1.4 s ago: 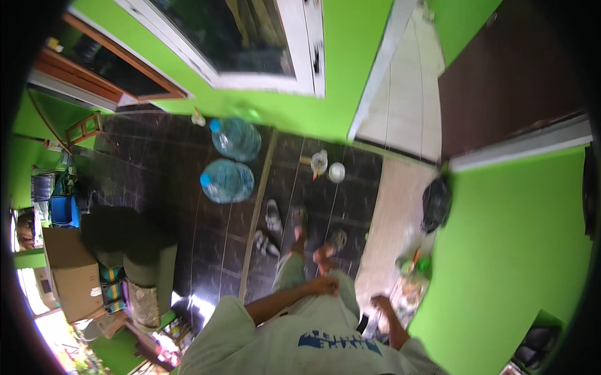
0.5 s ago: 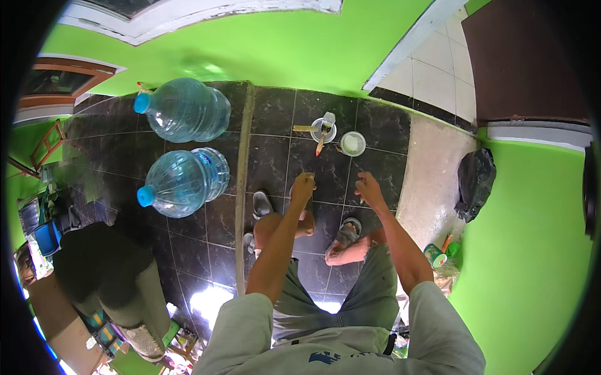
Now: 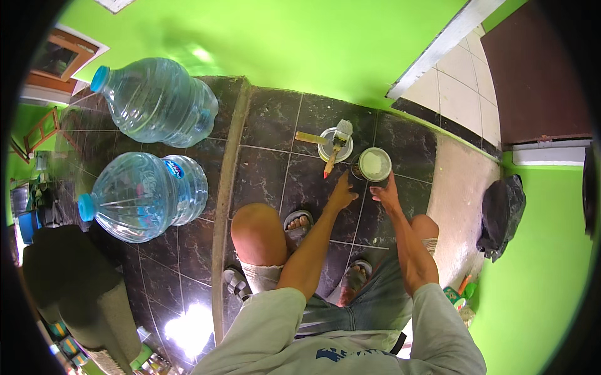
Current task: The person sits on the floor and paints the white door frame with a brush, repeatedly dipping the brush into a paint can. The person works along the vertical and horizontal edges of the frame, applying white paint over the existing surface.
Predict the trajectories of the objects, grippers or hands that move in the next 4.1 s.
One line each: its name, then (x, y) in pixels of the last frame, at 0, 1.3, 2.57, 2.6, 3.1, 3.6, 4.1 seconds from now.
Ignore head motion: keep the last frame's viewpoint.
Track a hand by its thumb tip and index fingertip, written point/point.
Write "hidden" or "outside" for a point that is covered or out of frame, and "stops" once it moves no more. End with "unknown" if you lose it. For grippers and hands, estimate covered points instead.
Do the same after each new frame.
dark paint can with white-stained lid: (374, 165) (291, 195) (267, 122) stops
paintbrush with red-tipped handle: (336, 148) (336, 148) (336, 149) (338, 150) (368, 146) (396, 173) (387, 163)
wooden stir stick: (313, 139) (313, 139) (313, 139) (313, 139) (324, 135) (335, 133) (332, 134)
left hand: (356, 195)/(347, 169) (291, 207)/(288, 199) (300, 165)/(294, 156) (306, 163)/(298, 153) (328, 135)/(325, 133) (336, 135)/(333, 133) (334, 136)/(329, 136)
right hand: (372, 188)/(385, 167) (302, 201)/(302, 175) (322, 180)/(328, 185) (325, 178)/(331, 184) (363, 172)/(360, 173) (409, 178)/(402, 175) (392, 169)/(390, 164)

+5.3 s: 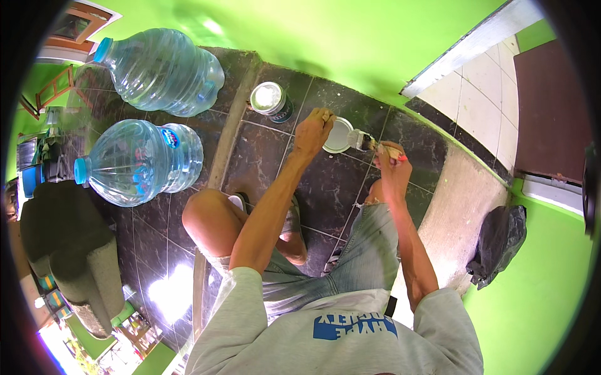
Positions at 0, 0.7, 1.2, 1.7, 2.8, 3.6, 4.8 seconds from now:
paintbrush with red-tipped handle: (375, 146) (349, 132) (349, 132) (353, 130) (355, 148) (374, 152) (465, 88)
wooden stir stick: (327, 116) (322, 116) (322, 116) (323, 115) (323, 115) (315, 121) (310, 122)
left hand: (333, 117)/(329, 117) (332, 118)/(326, 116) (332, 117)/(327, 116) (332, 117)/(327, 116) (332, 117)/(329, 115) (322, 120)/(315, 118) (318, 206)/(316, 191)
right hand: (379, 148)/(379, 144) (346, 131)/(349, 128) (345, 131)/(349, 130) (350, 130)/(353, 125) (357, 153)/(351, 147) (391, 154)/(384, 154) (469, 105)/(477, 87)

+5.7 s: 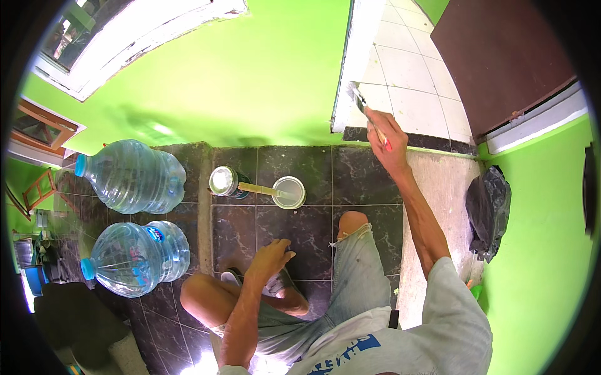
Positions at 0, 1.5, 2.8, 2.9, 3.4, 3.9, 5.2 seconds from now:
paintbrush with red-tipped handle: (368, 112) (369, 122) (362, 110) (369, 104) (368, 118) (374, 111) (359, 135)
right hand: (374, 124)/(369, 107) (374, 133)/(370, 118) (369, 127)/(362, 108) (374, 120)/(367, 100) (375, 131)/(368, 114) (377, 128)/(373, 109) (365, 149)/(357, 136)

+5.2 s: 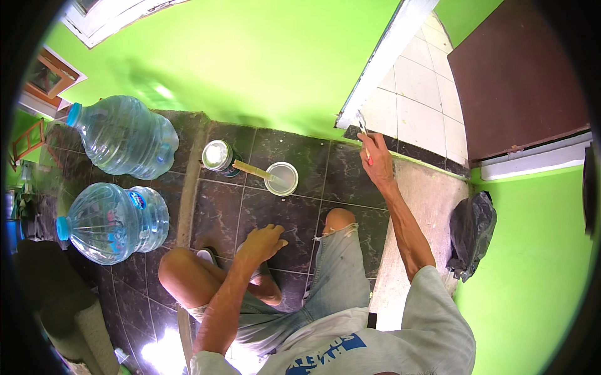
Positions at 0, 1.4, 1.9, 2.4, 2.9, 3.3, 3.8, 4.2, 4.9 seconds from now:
paintbrush with red-tipped handle: (363, 135) (373, 133) (360, 133) (366, 127) (311, 166) (291, 172) (292, 169) (305, 169) (308, 174)
left hand: (286, 244)/(281, 233) (285, 244)/(279, 233) (284, 246)/(281, 233) (285, 246)/(282, 233) (297, 250)/(292, 239) (305, 251)/(299, 240) (305, 251)/(298, 240) (303, 250)/(297, 239) (264, 182)/(251, 182)
right hand: (366, 150)/(361, 136) (373, 148)/(368, 140) (359, 147)/(356, 137) (363, 142)/(360, 131) (310, 170)/(310, 164) (290, 173)/(290, 170) (293, 169)/(292, 166) (308, 169)/(306, 168) (312, 176)/(309, 173)

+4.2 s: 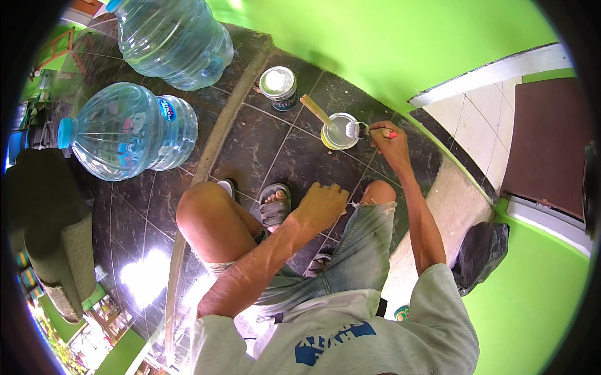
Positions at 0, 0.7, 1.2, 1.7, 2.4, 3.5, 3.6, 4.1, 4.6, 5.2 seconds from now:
paintbrush with red-tipped handle: (370, 131) (369, 137) (364, 146) (364, 145) (363, 148) (443, 126) (435, 129) (453, 118) (454, 114) (440, 118)
left hand: (342, 214)/(339, 200) (319, 128)/(302, 123) (311, 115)/(307, 115) (322, 122)/(314, 116) (322, 191)/(318, 175) (320, 201)/(318, 186) stops
right hand: (373, 132)/(371, 130) (373, 140)/(370, 136) (371, 147)/(368, 145) (375, 149)/(371, 147) (373, 155)/(370, 147) (438, 141)/(442, 129) (434, 144)/(437, 132) (447, 136)/(451, 121) (452, 128)/(453, 115) (440, 130)/(442, 117)

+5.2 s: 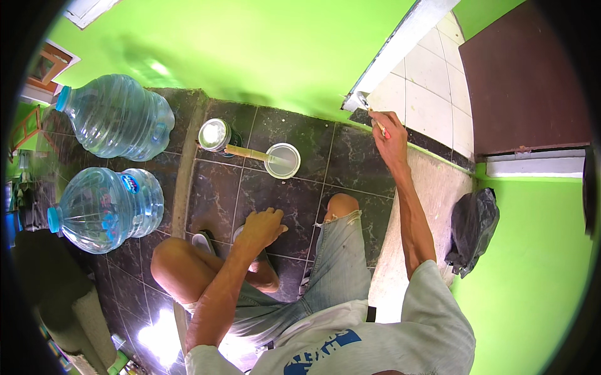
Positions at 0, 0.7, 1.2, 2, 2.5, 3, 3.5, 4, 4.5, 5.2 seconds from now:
paintbrush with red-tipped handle: (372, 113) (382, 101) (367, 120) (364, 122) (358, 118) (360, 123) (358, 119) (362, 118) (395, 96) (382, 100)
right hand: (376, 125)/(373, 112) (386, 115)/(383, 101) (371, 132)/(366, 120) (370, 132)/(363, 121) (364, 127)/(357, 117) (364, 134)/(357, 124) (362, 131)/(356, 118) (364, 131)/(359, 118) (396, 111)/(391, 97) (386, 112)/(381, 99)

